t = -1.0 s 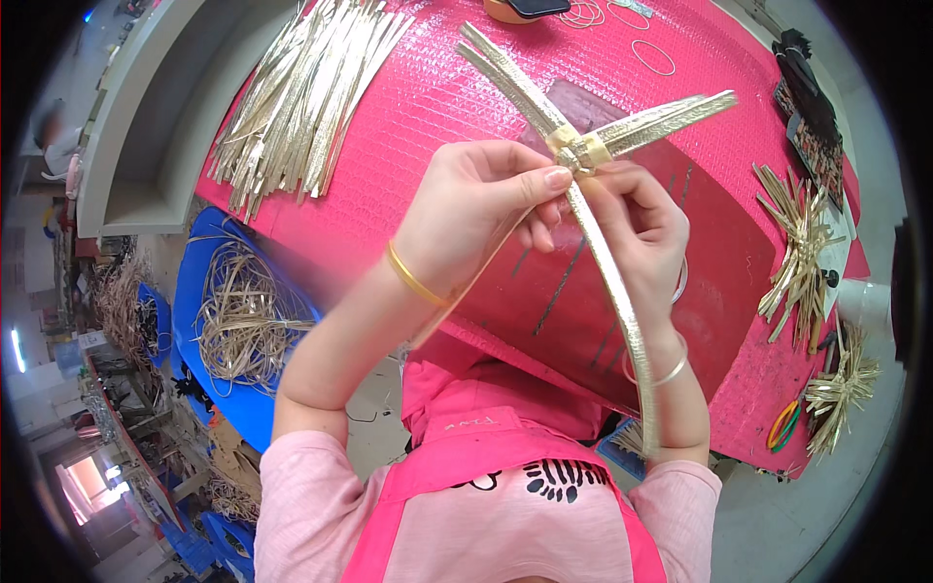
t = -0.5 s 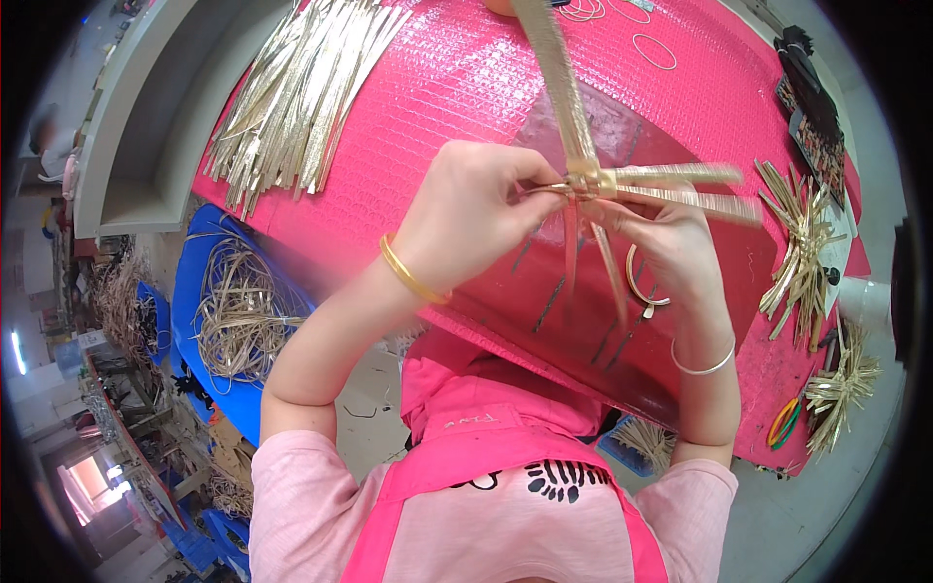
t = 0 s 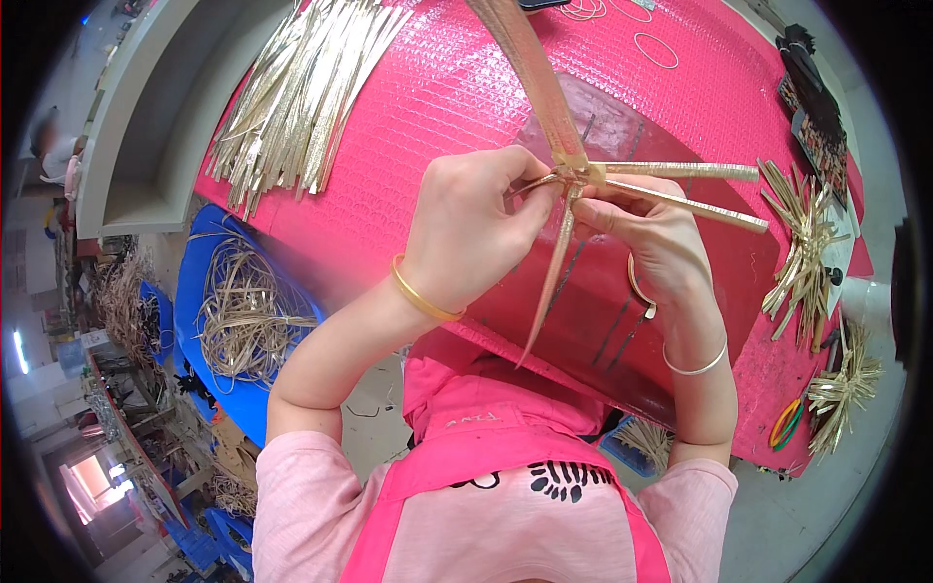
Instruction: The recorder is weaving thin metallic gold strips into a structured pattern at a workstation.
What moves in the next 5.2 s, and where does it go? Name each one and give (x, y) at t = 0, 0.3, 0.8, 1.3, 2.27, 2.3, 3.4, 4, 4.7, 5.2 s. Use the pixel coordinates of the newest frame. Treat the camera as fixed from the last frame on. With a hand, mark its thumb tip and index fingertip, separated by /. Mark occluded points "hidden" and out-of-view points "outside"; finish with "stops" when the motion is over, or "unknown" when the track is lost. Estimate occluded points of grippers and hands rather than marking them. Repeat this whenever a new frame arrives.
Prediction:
woven gold strip braid: (574, 176) (561, 178) (571, 176) (577, 175) (595, 196) (594, 193) (588, 188) (575, 189) (590, 179) (591, 184)
left hand: (550, 190)/(538, 183) (548, 207)/(542, 215) (548, 206)/(547, 187) (560, 191)/(556, 200) (583, 230)/(581, 227) (580, 228)/(578, 223) (542, 208)/(551, 193) (554, 216)/(554, 207) (577, 207)/(578, 214) (580, 226)/(582, 227)
right hand: (581, 207)/(570, 187) (569, 209)/(569, 198) (580, 215)/(569, 207) (586, 200)/(597, 197) (616, 192)/(595, 203) (615, 195)/(596, 207) (585, 223)/(581, 223) (580, 217)/(586, 209) (606, 203)/(592, 198) (600, 176)/(586, 193)

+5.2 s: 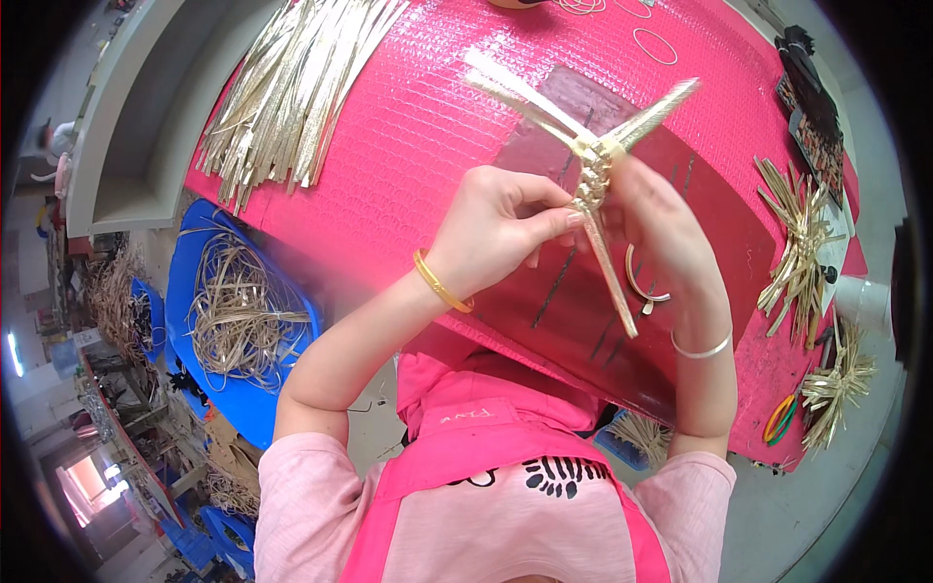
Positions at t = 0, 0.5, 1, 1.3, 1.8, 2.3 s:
woven gold strip braid: (592, 178) (564, 187) (619, 265) (611, 266) (605, 176) (599, 196)
thin yellow tape roll: (652, 271) (652, 271) (675, 248) (697, 271) (670, 276) (669, 264)
left hand: (580, 220)/(582, 221) (555, 223)/(563, 221) (597, 296)/(607, 294) (588, 295)/(598, 296) (590, 218)/(603, 210) (583, 229)/(595, 222)
right hand: (601, 170)/(586, 187) (629, 238)/(652, 235) (663, 246)/(671, 234) (645, 251)/(667, 222) (611, 246)/(614, 252) (599, 230)/(608, 242)

